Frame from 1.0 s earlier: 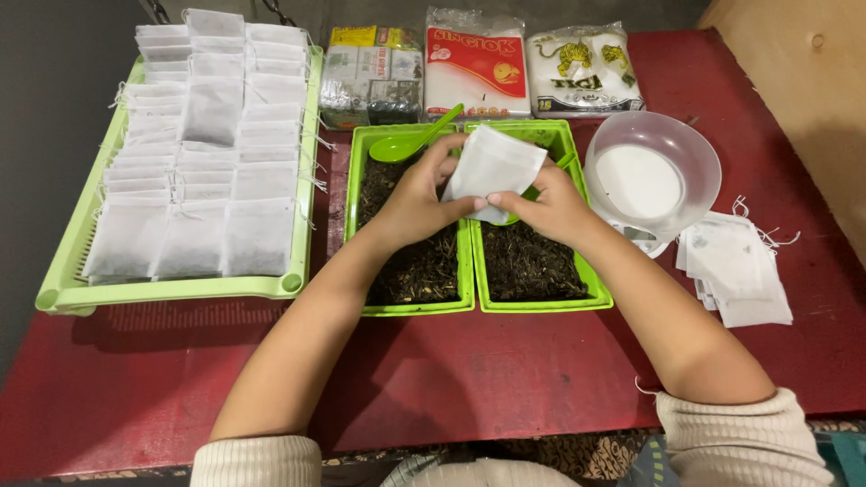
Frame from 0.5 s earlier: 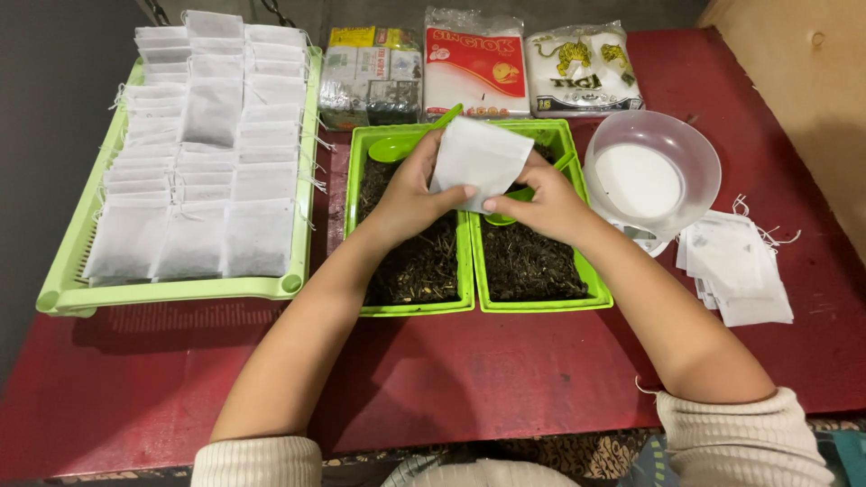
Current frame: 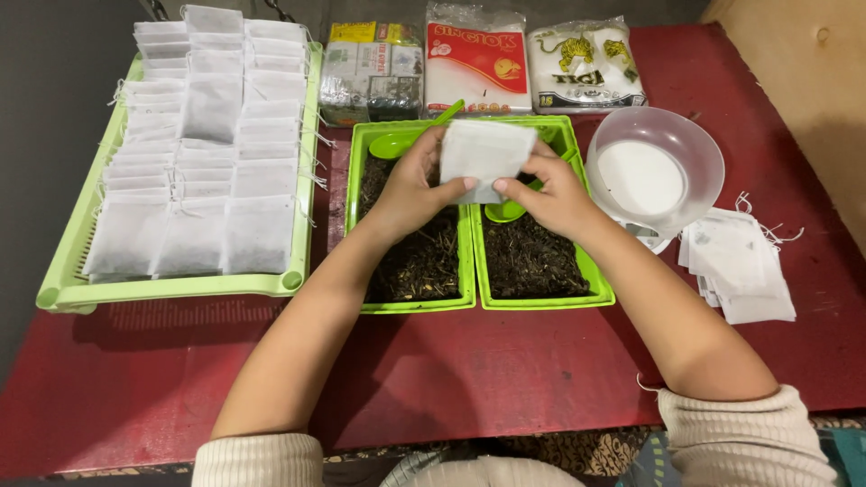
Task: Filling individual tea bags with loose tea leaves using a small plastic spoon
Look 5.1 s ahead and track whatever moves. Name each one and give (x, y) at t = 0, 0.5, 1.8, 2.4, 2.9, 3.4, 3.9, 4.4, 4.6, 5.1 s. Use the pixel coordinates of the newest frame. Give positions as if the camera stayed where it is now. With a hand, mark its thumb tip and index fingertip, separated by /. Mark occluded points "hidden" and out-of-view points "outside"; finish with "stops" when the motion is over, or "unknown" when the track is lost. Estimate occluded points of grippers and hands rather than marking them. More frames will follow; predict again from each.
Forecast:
white tea bag with tea leaves inside: (483, 161) (481, 164) (486, 160) (495, 167) (492, 170) (490, 173) (487, 178) (487, 161) (487, 153) (484, 151)
left hand: (471, 183)/(465, 133) (475, 181)/(463, 130) (481, 191)/(471, 142) (484, 197)/(482, 169) (472, 188)/(472, 167) (481, 194)/(478, 175) (478, 189)/(472, 172) (470, 174)/(462, 154) (460, 165)/(451, 149) (457, 153)/(451, 151)
right hand: (498, 182)/(493, 171) (494, 187)/(495, 173) (489, 197)/(493, 177) (493, 188)/(490, 174) (499, 185)/(497, 171) (497, 188)/(498, 179) (494, 194)/(499, 181) (505, 172)/(507, 169) (508, 166)/(516, 168) (505, 166)/(509, 161)

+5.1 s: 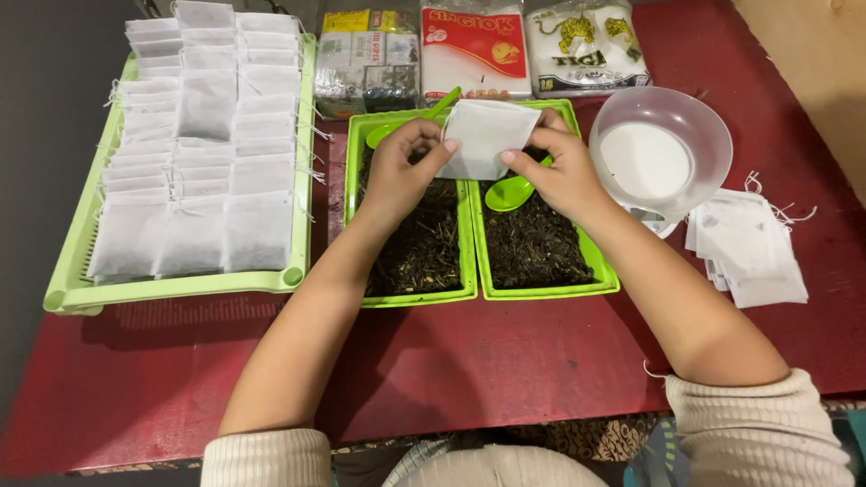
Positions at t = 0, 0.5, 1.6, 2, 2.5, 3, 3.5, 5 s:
white tea bag with tea leaves inside: (483, 139) (501, 152) (646, 121) (646, 121) (646, 121) (639, 125) (638, 133) (379, 155)
left hand: (454, 143)/(449, 141) (464, 156)/(458, 153) (464, 158)/(458, 148) (462, 156)/(457, 148) (463, 158)/(459, 149) (465, 161)/(461, 153) (467, 163)/(463, 154) (369, 174)/(371, 160)
right hand: (504, 155)/(508, 149) (529, 138)/(535, 138) (694, 111)/(702, 104) (687, 104)/(701, 96) (681, 107)/(688, 99) (656, 118)/(645, 76) (650, 108)/(651, 100) (390, 165)/(389, 151)

